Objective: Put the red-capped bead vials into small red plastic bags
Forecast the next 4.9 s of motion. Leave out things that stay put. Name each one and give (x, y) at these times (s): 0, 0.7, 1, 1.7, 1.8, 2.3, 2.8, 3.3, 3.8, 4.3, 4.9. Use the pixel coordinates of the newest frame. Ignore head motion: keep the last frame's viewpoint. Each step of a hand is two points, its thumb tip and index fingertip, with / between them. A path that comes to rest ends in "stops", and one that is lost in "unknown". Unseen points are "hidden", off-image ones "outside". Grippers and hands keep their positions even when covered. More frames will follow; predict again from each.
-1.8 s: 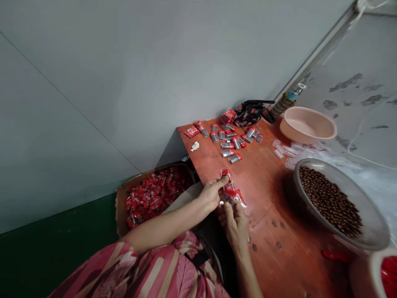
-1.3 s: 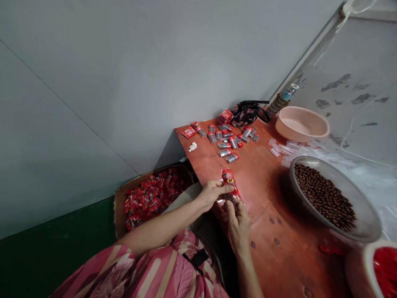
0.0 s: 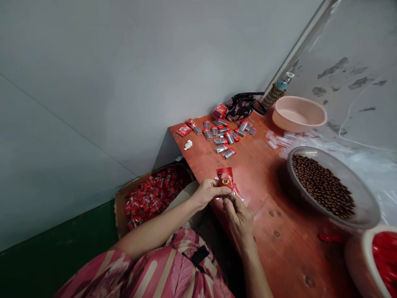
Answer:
small red plastic bag: hidden hidden hidden hidden hidden (224, 187) (230, 182) (212, 176) (209, 170) (217, 174) (223, 175)
red-capped bead vial: (229, 152) (229, 152) (229, 152) (229, 152) (229, 152) (229, 152) (229, 152) (229, 152) (222, 187) (226, 189) (229, 188)
left hand: (231, 191)/(231, 191) (229, 196)/(230, 200) (228, 193)/(229, 199) (191, 181)/(199, 181) (215, 195)/(215, 186) (233, 197)/(237, 194) (230, 184)/(230, 191) (215, 176)/(213, 181) (211, 167)/(210, 171) (220, 172)/(220, 175) (228, 178)/(230, 183)
right hand: (226, 201)/(224, 198) (227, 202)/(223, 204) (230, 202)/(225, 202) (241, 195)/(240, 195) (249, 196)/(247, 198) (249, 196)/(248, 195) (235, 182)/(237, 178) (226, 150)/(232, 153) (219, 190)/(219, 185) (223, 192)/(222, 192) (227, 192)/(224, 190)

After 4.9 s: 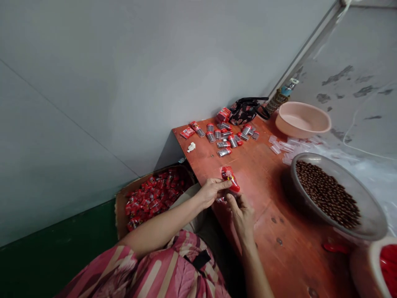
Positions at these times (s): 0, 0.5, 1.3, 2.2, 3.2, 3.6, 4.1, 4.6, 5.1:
small red plastic bag: hidden hidden hidden (225, 188) (231, 186) (217, 172) (217, 165) (210, 164) (206, 171)
left hand: (232, 182)/(233, 187) (232, 186)/(230, 189) (233, 185)/(232, 190) (240, 204)/(239, 192) (234, 187)/(231, 195) (217, 169)/(213, 179) (216, 162)/(216, 170) (213, 161)/(211, 166) (206, 168)/(207, 170)
right hand: (230, 196)/(228, 194) (228, 197)/(225, 198) (234, 200)/(235, 194) (253, 202)/(253, 204) (235, 186)/(238, 183) (245, 143)/(245, 145) (239, 126)/(243, 124) (237, 161)/(239, 152) (228, 175)/(233, 174)

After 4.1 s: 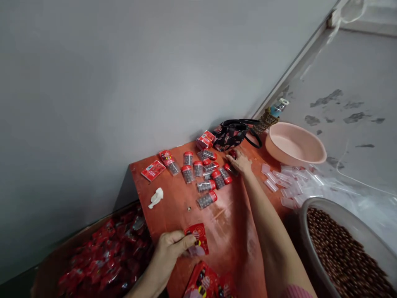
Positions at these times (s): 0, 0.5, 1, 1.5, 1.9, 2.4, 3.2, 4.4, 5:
small red plastic bag: (197, 240) (184, 247) (175, 268) (177, 284) (188, 297) outside outside hidden hidden
red-capped bead vial: hidden (219, 243) (217, 244) outside outside outside outside hidden hidden
left hand: (196, 236)/(195, 249) (189, 244)/(186, 249) (176, 261)/(177, 262) (179, 278)/(180, 278) outside outside outside outside outside
right hand: (228, 156)/(232, 151) (229, 224)/(230, 205) (215, 254)/(224, 244) outside outside outside outside outside (234, 295)/(236, 274)

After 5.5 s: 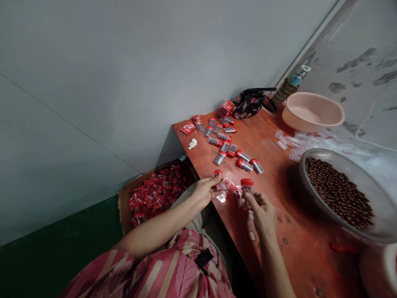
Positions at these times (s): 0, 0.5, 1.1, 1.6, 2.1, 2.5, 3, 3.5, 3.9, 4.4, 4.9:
small red plastic bag: (218, 180) (223, 180) (229, 181) (233, 184) (232, 185) (229, 186) (229, 187) (182, 177) hidden hidden hidden
red-capped bead vial: (247, 188) (232, 197) (232, 195) (233, 198) (233, 198) (231, 197) (230, 199) (184, 179) hidden hidden hidden
small red plastic bag: hidden hidden hidden hidden hidden hidden hidden hidden (223, 189) (235, 188) (224, 192)
left hand: (221, 176)/(220, 180) (225, 176)/(225, 179) (232, 180)/(230, 184) (238, 191)/(236, 194) (238, 193)/(235, 196) (236, 192)/(235, 195) (236, 194)/(234, 198) (191, 186)/(191, 182) (226, 192)/(229, 184) (229, 192)/(232, 183) (224, 190)/(222, 193)
right hand: (246, 193)/(246, 193) (230, 204)/(233, 203) (232, 203)/(233, 202) (235, 203)/(235, 203) (234, 204)/(235, 201) (233, 205)/(233, 202) (232, 207)/(235, 200) (240, 201)/(242, 199) (241, 202)/(240, 202) (237, 188)/(241, 181) (242, 171)/(241, 166)

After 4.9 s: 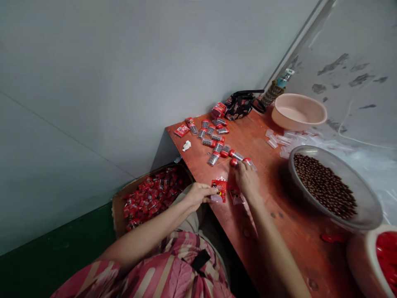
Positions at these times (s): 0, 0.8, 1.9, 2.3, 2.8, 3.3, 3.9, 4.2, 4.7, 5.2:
small red plastic bag: (218, 191) (218, 179) (225, 182) (224, 183) (223, 185) (224, 187) (191, 180) hidden hidden hidden
red-capped bead vial: (237, 164) (226, 196) (227, 196) (226, 196) (225, 198) (225, 199) (192, 186) hidden hidden hidden
left hand: (219, 189)/(217, 193) (219, 176)/(218, 179) (229, 190)/(227, 193) (229, 193)/(228, 197) (228, 192)/(231, 193) (229, 194)/(229, 203) (190, 187)/(195, 189) (215, 195)/(216, 184) (222, 187)/(226, 186) (225, 191)/(225, 194)
right hand: (236, 170)/(235, 165) (223, 203)/(222, 201) (227, 201)/(223, 201) (230, 201)/(223, 204) (227, 202)/(220, 206) (229, 200)/(222, 205) (225, 199)/(226, 198) (233, 200)/(231, 202) (234, 195)/(232, 196) (231, 188)/(232, 181)

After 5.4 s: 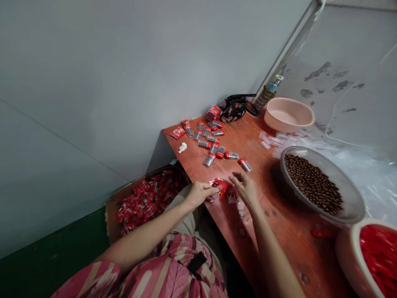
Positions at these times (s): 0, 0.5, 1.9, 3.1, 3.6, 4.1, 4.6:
small red plastic bag: (217, 190) (206, 179) (218, 181) (217, 184) (215, 186) (216, 187) (220, 187)
red-capped bead vial: (245, 165) (240, 179) (220, 196) (222, 197) (220, 199) stops
left hand: (220, 189)/(217, 195) (208, 175)/(207, 180) (222, 185)/(221, 193) (222, 188)/(220, 195) (223, 189)/(223, 191) (224, 191)/(226, 198) (220, 188)/(222, 191)
right hand: (231, 176)/(232, 173) (241, 181)/(237, 186) (222, 201)/(217, 200) (223, 202)/(218, 199) (221, 205)/(216, 202) (221, 206)/(216, 205) (227, 202)/(213, 203)

